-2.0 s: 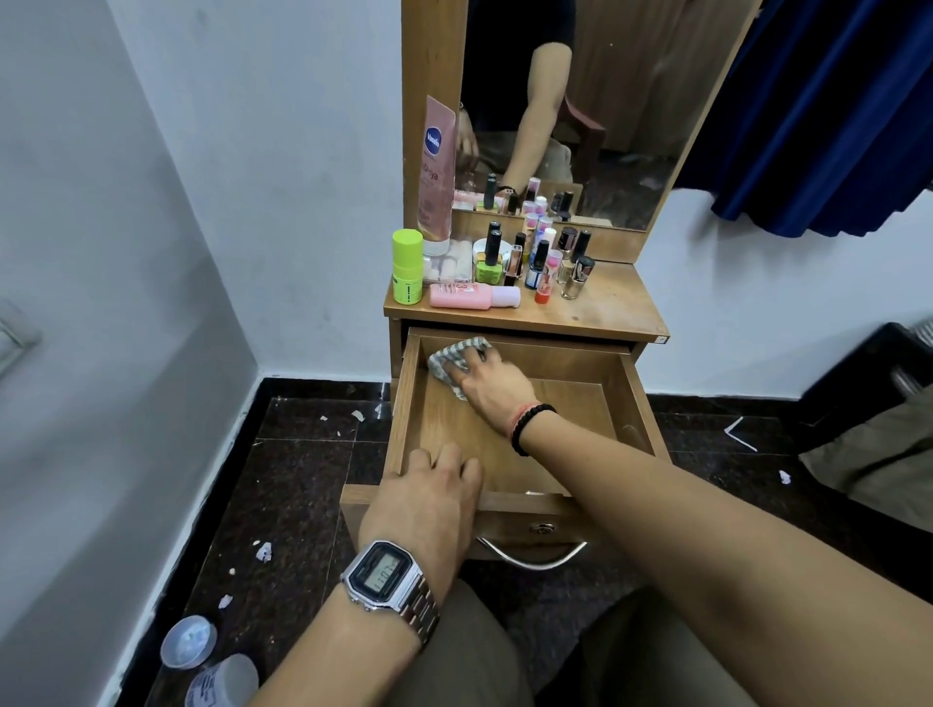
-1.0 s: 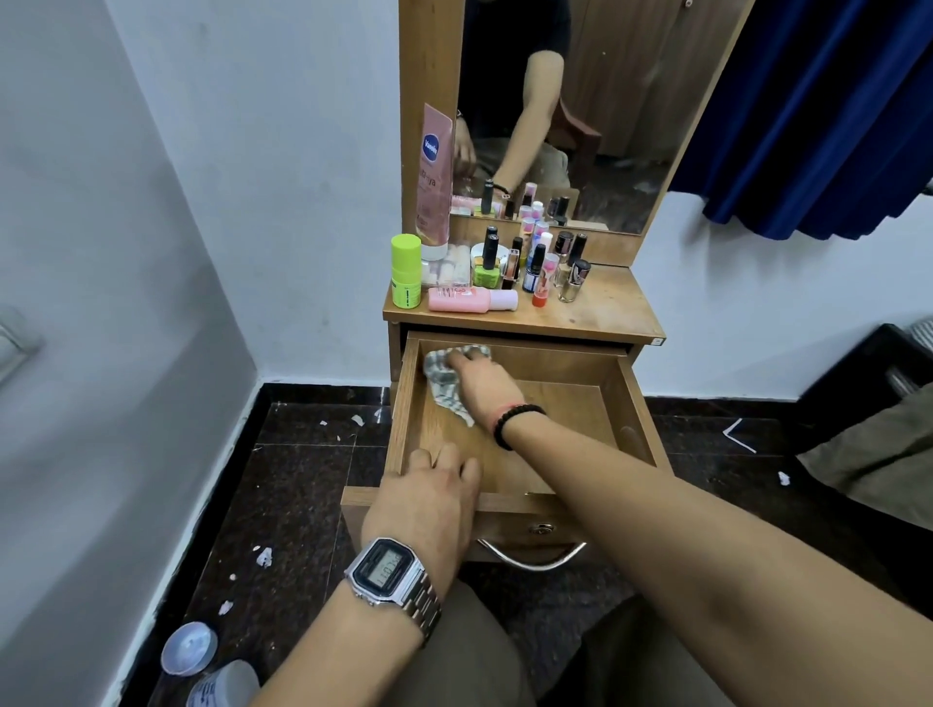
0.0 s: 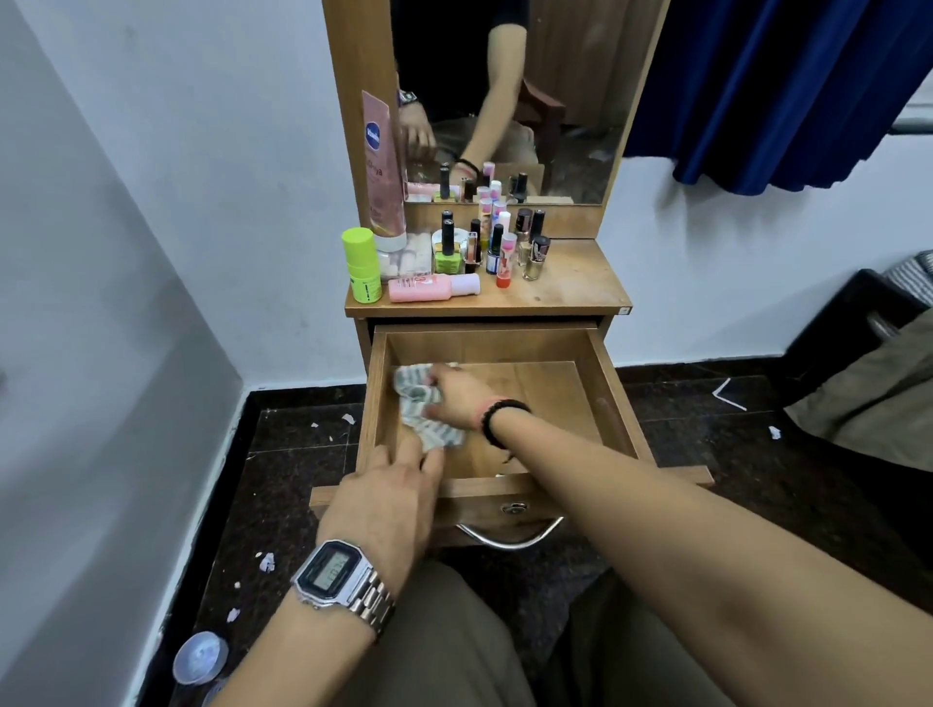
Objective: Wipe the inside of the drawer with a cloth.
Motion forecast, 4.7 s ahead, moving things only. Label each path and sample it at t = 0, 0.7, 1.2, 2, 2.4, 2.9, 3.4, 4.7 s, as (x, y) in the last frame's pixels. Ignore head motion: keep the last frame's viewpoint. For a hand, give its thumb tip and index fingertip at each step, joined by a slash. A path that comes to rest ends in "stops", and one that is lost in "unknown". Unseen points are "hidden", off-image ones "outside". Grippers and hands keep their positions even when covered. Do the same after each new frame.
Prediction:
green and white checked cloth: (421, 404) (397, 420) (394, 398) (410, 420) (572, 401) (631, 451) (628, 457) (482, 391)
left hand: (438, 477)/(440, 446) (441, 481)/(443, 450) (452, 479)/(439, 456) (439, 481)/(443, 452) (454, 504)/(443, 458) (459, 512)/(442, 460) (460, 511)/(446, 462) (444, 490)/(444, 460)
right hand: (428, 408)/(430, 384) (392, 444)/(395, 414) (378, 380)/(392, 366) (402, 411)/(403, 434) (552, 402)/(590, 388) (604, 460)/(623, 463) (609, 459)/(621, 464) (494, 445)/(476, 395)

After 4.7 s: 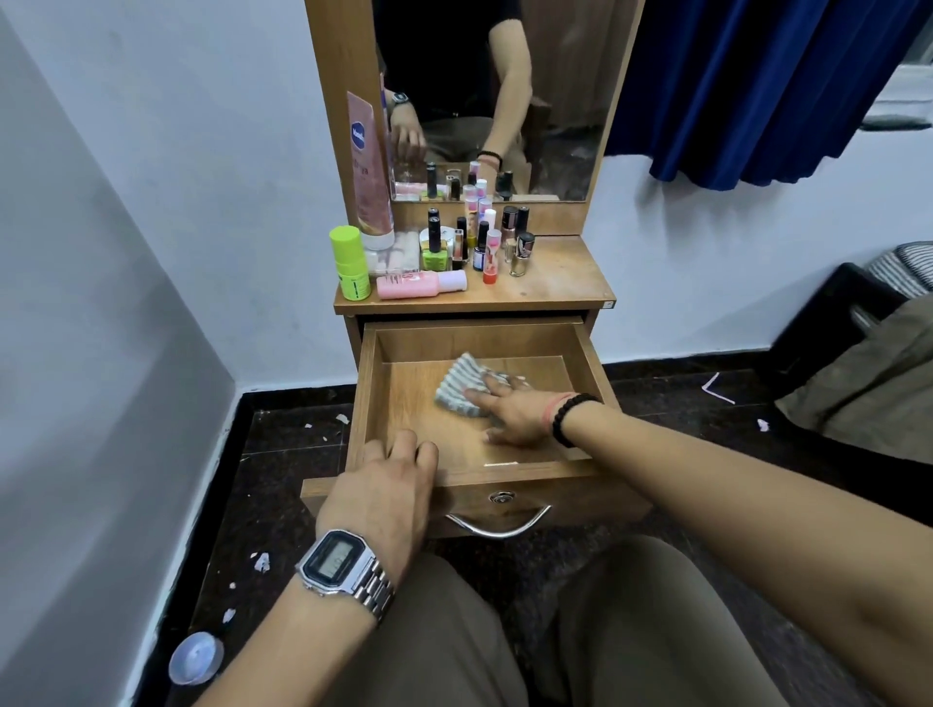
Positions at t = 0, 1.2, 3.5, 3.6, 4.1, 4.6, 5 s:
green and white checked cloth: (469, 385) (555, 446) (383, 433) (378, 428) (355, 419) (360, 406) (361, 368)
left hand: (430, 478)/(429, 449) (436, 479)/(431, 449) (421, 479)/(422, 448) (421, 476)/(422, 446) (422, 472)/(425, 433) stops
right hand: (482, 438)/(464, 389) (565, 440)/(547, 419) (411, 437)/(405, 448) (407, 429)/(393, 430) (370, 421)/(376, 417) (355, 410)/(361, 414) (340, 360)/(357, 355)

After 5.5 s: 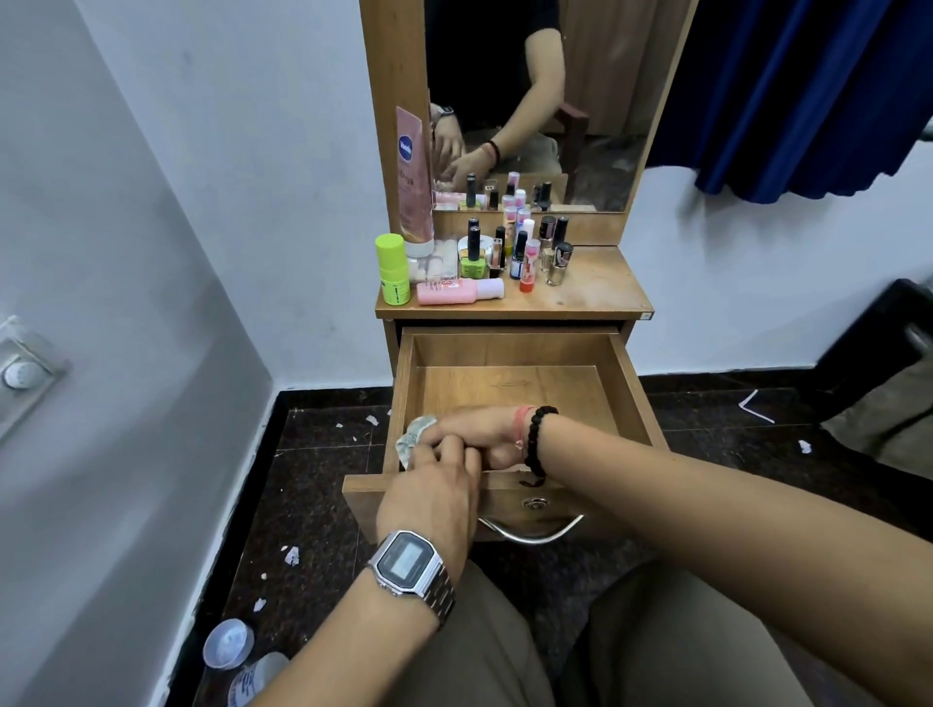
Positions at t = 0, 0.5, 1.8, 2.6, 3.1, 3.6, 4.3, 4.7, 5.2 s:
green and white checked cloth: (415, 437) (429, 360) (435, 352) (552, 389) (605, 453) (630, 454) (553, 398) (479, 406) (444, 412)
right hand: (431, 450)/(437, 451) (428, 346)/(417, 350) (442, 345)/(438, 342) (545, 384)/(550, 384) (616, 448)/(631, 446) (624, 451)/(622, 461) (571, 442)/(543, 387) (492, 433)/(479, 407) (455, 446)/(425, 407)

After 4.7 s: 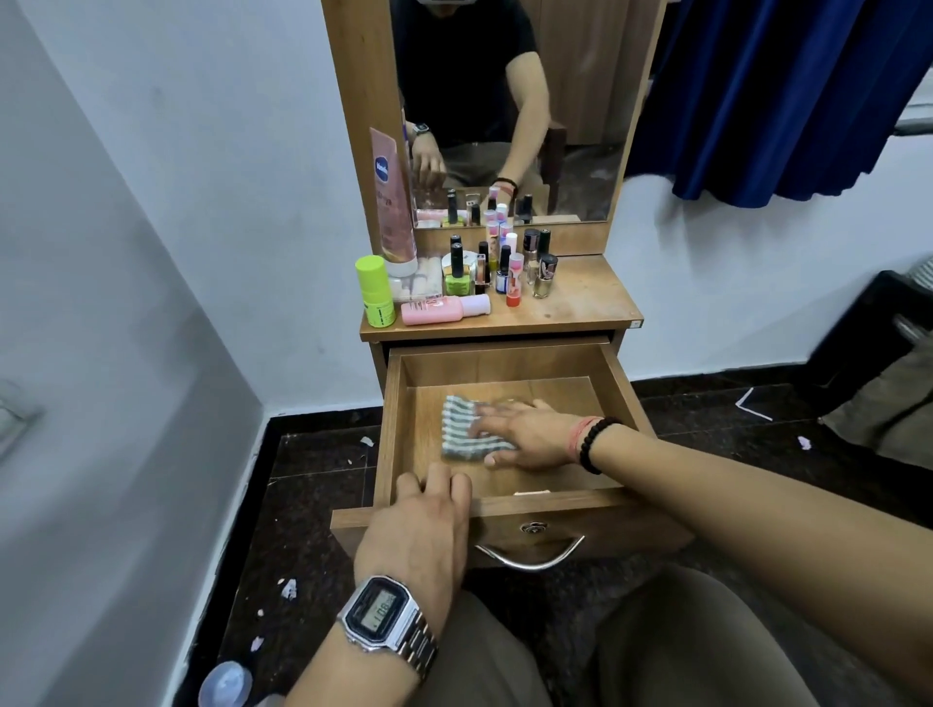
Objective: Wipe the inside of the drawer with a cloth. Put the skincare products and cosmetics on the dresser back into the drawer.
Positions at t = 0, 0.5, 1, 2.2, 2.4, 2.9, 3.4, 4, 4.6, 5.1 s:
green and white checked cloth: (471, 427) (435, 436) (562, 437) (416, 484) (429, 483) (588, 391) (650, 312) (599, 275) stops
left hand: (456, 505)/(457, 482) (456, 498)/(462, 476) (466, 516)/(457, 481) (453, 504)/(457, 473) (456, 506)/(457, 475) (465, 521)/(467, 474) (480, 511)/(477, 470) (446, 628)/(448, 514) (469, 504)/(471, 475) (474, 509)/(466, 484)
right hand: (486, 455)/(472, 427) (448, 470)/(416, 431) (580, 448)/(573, 441) (479, 478)/(469, 496) (469, 478)/(439, 498) (583, 362)/(562, 376) (661, 297)/(639, 298) (619, 274)/(609, 249) (639, 264)/(630, 238) (529, 452)/(518, 449)

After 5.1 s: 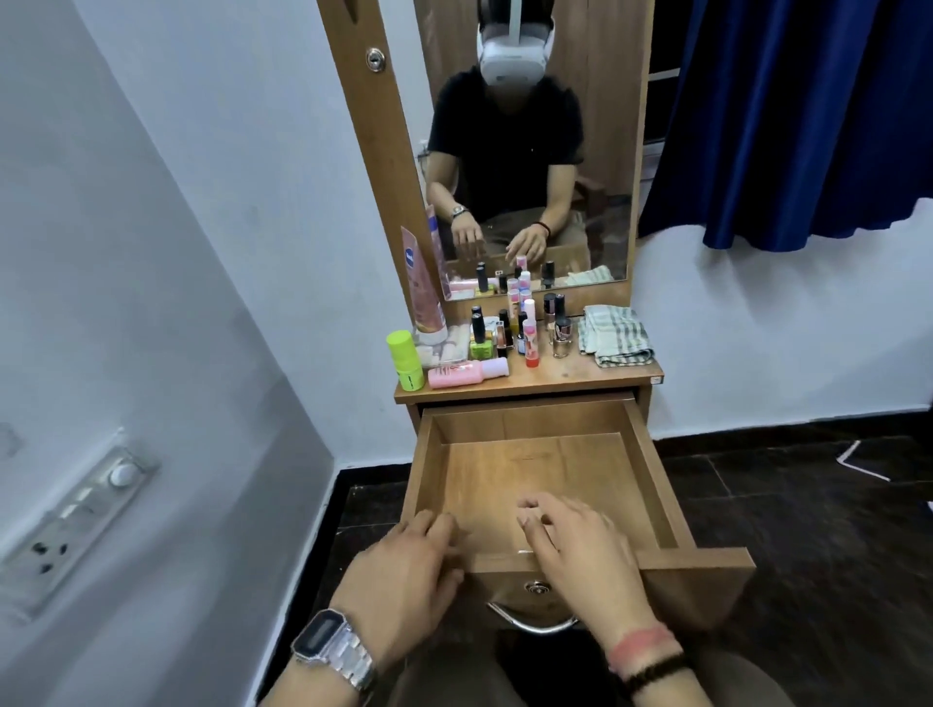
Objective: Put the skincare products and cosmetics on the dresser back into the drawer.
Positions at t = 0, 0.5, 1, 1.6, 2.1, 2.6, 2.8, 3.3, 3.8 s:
pink Vaseline lotion tube: (421, 286) (421, 286) (418, 287) (467, 290) (488, 472) (453, 474) (450, 472) (451, 474) (454, 494)
left hand: (467, 562)/(461, 538) (427, 222)/(402, 242) (405, 226)/(386, 249) (440, 223)/(402, 256) (477, 515)/(498, 491) (464, 520)/(467, 518) (464, 524)/(471, 522) (469, 529)/(466, 502) (424, 392)/(429, 383)
right hand: (524, 510)/(517, 505) (527, 510)/(521, 478) (526, 518)/(518, 484) (540, 512)/(518, 487) (497, 481)/(493, 450) (467, 506)/(451, 465) (453, 488)/(444, 457) (476, 503)/(471, 494) (486, 520)/(480, 502)

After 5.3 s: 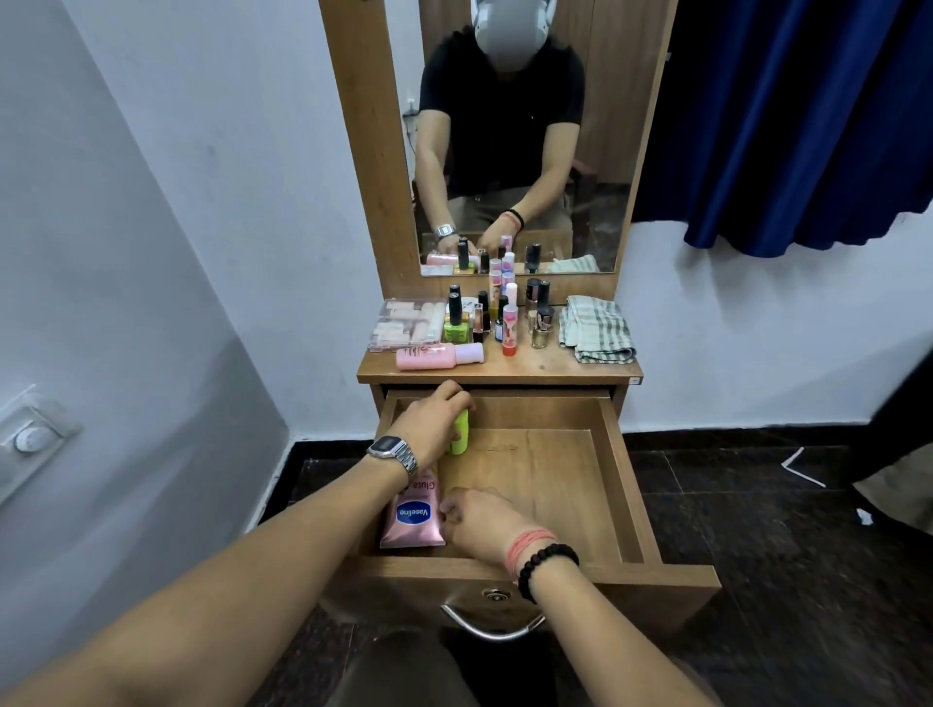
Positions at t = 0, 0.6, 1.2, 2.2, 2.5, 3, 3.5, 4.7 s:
clear plastic box of false nails: (408, 325) (408, 325) (410, 320) (406, 316) (397, 323) (306, 330) (484, 471) (496, 464)
left hand: (451, 432)/(468, 405) (393, 322)/(373, 303) (393, 318)/(376, 324) (432, 337)/(389, 310) (380, 328)/(373, 333) (283, 338)/(287, 334) (459, 472)/(455, 472) (420, 545)/(431, 534)
right hand: (446, 522)/(438, 509) (442, 523)/(437, 513) (441, 521)/(435, 516) (445, 513)/(436, 511) (446, 516)/(437, 512) (448, 499)/(434, 495) (522, 490)/(527, 453) (502, 502)/(529, 453)

